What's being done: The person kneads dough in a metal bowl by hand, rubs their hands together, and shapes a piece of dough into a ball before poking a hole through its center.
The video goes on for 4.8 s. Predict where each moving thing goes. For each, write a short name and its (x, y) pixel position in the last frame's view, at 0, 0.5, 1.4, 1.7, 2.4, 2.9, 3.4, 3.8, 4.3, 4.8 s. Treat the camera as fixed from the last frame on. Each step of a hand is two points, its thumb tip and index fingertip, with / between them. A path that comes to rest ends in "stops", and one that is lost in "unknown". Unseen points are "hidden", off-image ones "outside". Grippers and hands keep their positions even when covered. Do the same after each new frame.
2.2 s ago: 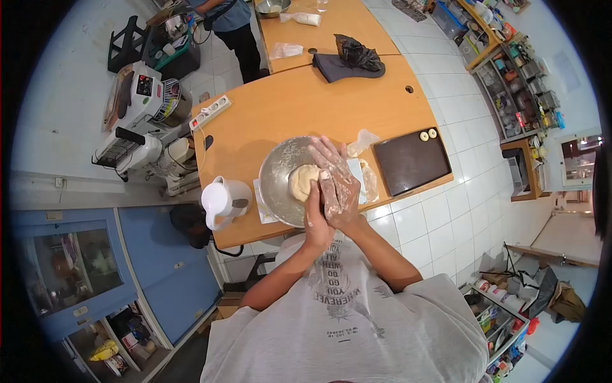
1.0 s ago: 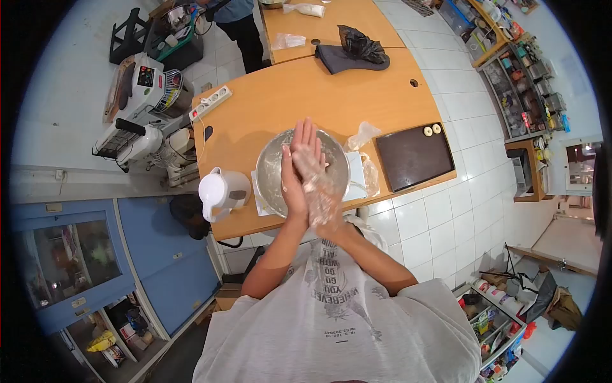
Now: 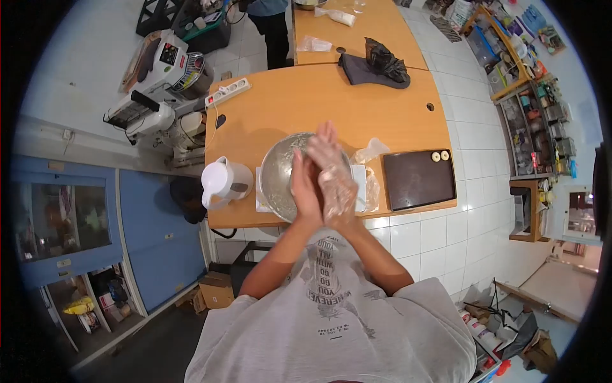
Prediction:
left hand: (303, 151)/(328, 131) (312, 188)/(298, 174) (313, 184)/(324, 162) (307, 187)/(322, 159) (308, 194)/(312, 177) (298, 183)/(313, 158) (306, 208)/(306, 190) (314, 192)/(325, 168) (302, 177)/(316, 157) (304, 190)/(320, 176)
right hand: (326, 171)/(311, 147) (304, 194)/(298, 161) (313, 194)/(298, 174) (316, 191)/(303, 166) (308, 193)/(300, 170) (308, 203)/(297, 177) (305, 202)/(290, 180) (306, 192)/(292, 170) (311, 184)/(299, 163) (298, 203)/(284, 178)

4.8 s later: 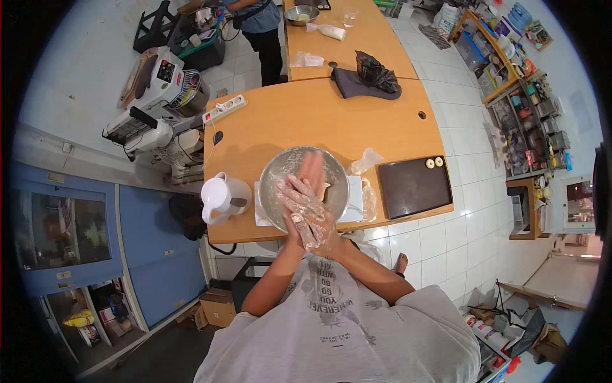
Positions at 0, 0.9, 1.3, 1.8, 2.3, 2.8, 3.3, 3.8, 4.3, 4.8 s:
small piece of pale dough: hidden hidden hidden hidden (304, 200) (308, 215) hidden hidden hidden hidden
left hand: (303, 201)/(317, 186) (303, 203)/(315, 186) (304, 204)/(315, 186) (283, 182)/(305, 164) (277, 178)/(304, 157) (286, 195)/(303, 157) (284, 189)/(302, 164) (286, 195)/(311, 173) (268, 187)/(297, 165) (288, 195)/(317, 177)
right hand: (298, 212)/(283, 189) (303, 203)/(291, 181) (306, 206)/(297, 184) (297, 208)/(284, 191) (338, 182)/(317, 161) (317, 187)/(304, 161) (291, 209)/(282, 184) (290, 212)/(283, 190) (287, 221)/(277, 203) (297, 195)/(300, 172)

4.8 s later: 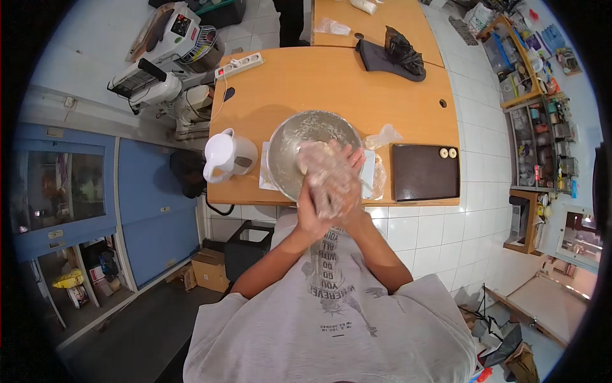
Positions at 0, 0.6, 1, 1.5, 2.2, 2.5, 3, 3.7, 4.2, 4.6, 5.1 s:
small piece of pale dough: hidden hidden hidden (308, 171) (308, 174) (315, 175) (315, 180) (319, 182) (328, 175) (335, 169) (343, 164)
left hand: (305, 157)/(337, 143) (307, 157)/(335, 139) (303, 157)/(322, 129) (292, 134)/(321, 116) (280, 139)/(316, 114) (280, 141)/(320, 116) (283, 140)/(328, 120) (277, 139)/(328, 110) (292, 131)/(343, 106) (298, 123)/(351, 101) (310, 116)/(358, 100)
right hand: (315, 159)/(322, 135) (304, 182)/(297, 158) (305, 169)/(297, 138) (365, 143)/(356, 114) (318, 182)/(327, 144) (315, 191)/(314, 163) (317, 195)/(314, 165) (320, 180)/(351, 138) (321, 180)/(346, 145) (328, 173)/(345, 142) (358, 156)/(381, 119)

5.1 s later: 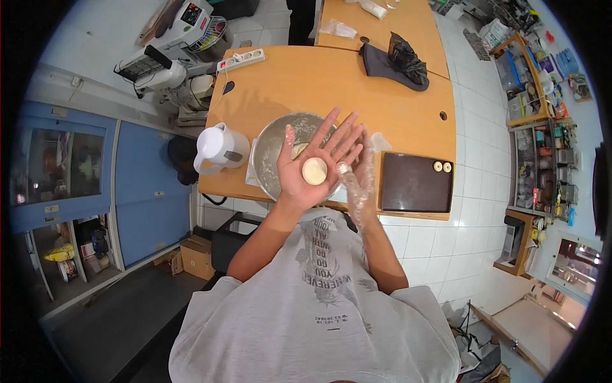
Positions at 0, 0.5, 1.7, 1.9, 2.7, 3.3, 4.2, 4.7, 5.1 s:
small piece of pale dough: (315, 171) (318, 177) (313, 184) (313, 185) (311, 193) (317, 172) (231, 141) (230, 136) (260, 148)
left hand: (285, 121)/(337, 107) (287, 127)/(342, 115) (280, 138)/(334, 125) (281, 139)/(331, 126) (284, 149)/(325, 150) (310, 175)/(311, 161) (226, 150)/(226, 118) (221, 140)/(224, 122) (252, 151)/(257, 131)
right hand: (330, 164)/(362, 128) (319, 183)/(364, 127) (313, 186)/(350, 133) (314, 189)/(347, 133) (317, 197)/(316, 176) (318, 176)/(326, 156) (232, 144)/(246, 124) (230, 137)/(244, 123) (258, 152)/(270, 136)

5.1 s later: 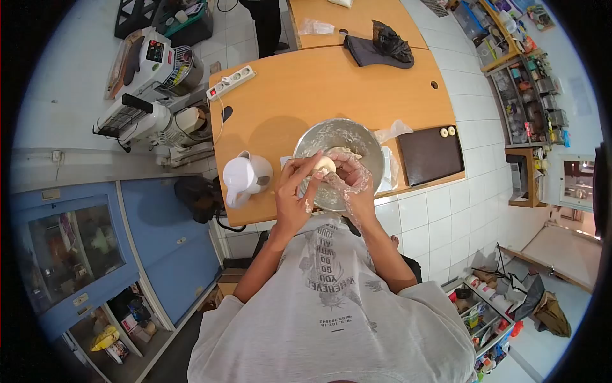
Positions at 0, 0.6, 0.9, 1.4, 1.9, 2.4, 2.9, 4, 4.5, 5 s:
small piece of pale dough: (324, 168) (361, 160) (369, 165) (372, 181) (373, 179) (374, 178) (373, 181) (375, 158) (377, 160) (378, 165)
left hand: (317, 173)/(317, 152) (358, 166)/(351, 148) (365, 169)/(358, 153) (335, 151)/(369, 126) (353, 158)/(376, 125) (325, 157)/(360, 124) (334, 150)/(359, 134) (371, 162)/(361, 146) (383, 168)/(364, 145) (375, 169)/(357, 145)
right hand: (324, 171)/(328, 153) (366, 161)/(364, 148) (371, 167)/(367, 152) (400, 179)/(396, 151) (363, 176)/(358, 129) (392, 160)/(378, 138) (377, 185)/(370, 162) (385, 153)/(376, 141) (378, 162)/(375, 147) (380, 168)/(378, 150)

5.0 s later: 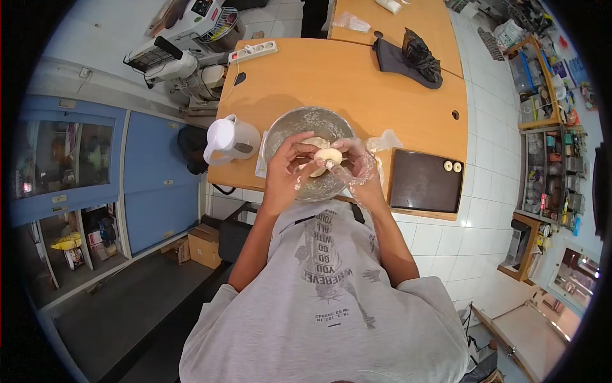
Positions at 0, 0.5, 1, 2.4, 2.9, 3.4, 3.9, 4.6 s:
right hand: (329, 162)/(335, 143) (326, 156)/(331, 135) (322, 160)/(323, 143) (325, 157)/(329, 131) (324, 156)/(328, 131) (326, 155)/(331, 137) (325, 157)/(331, 131) (323, 157)/(327, 132)

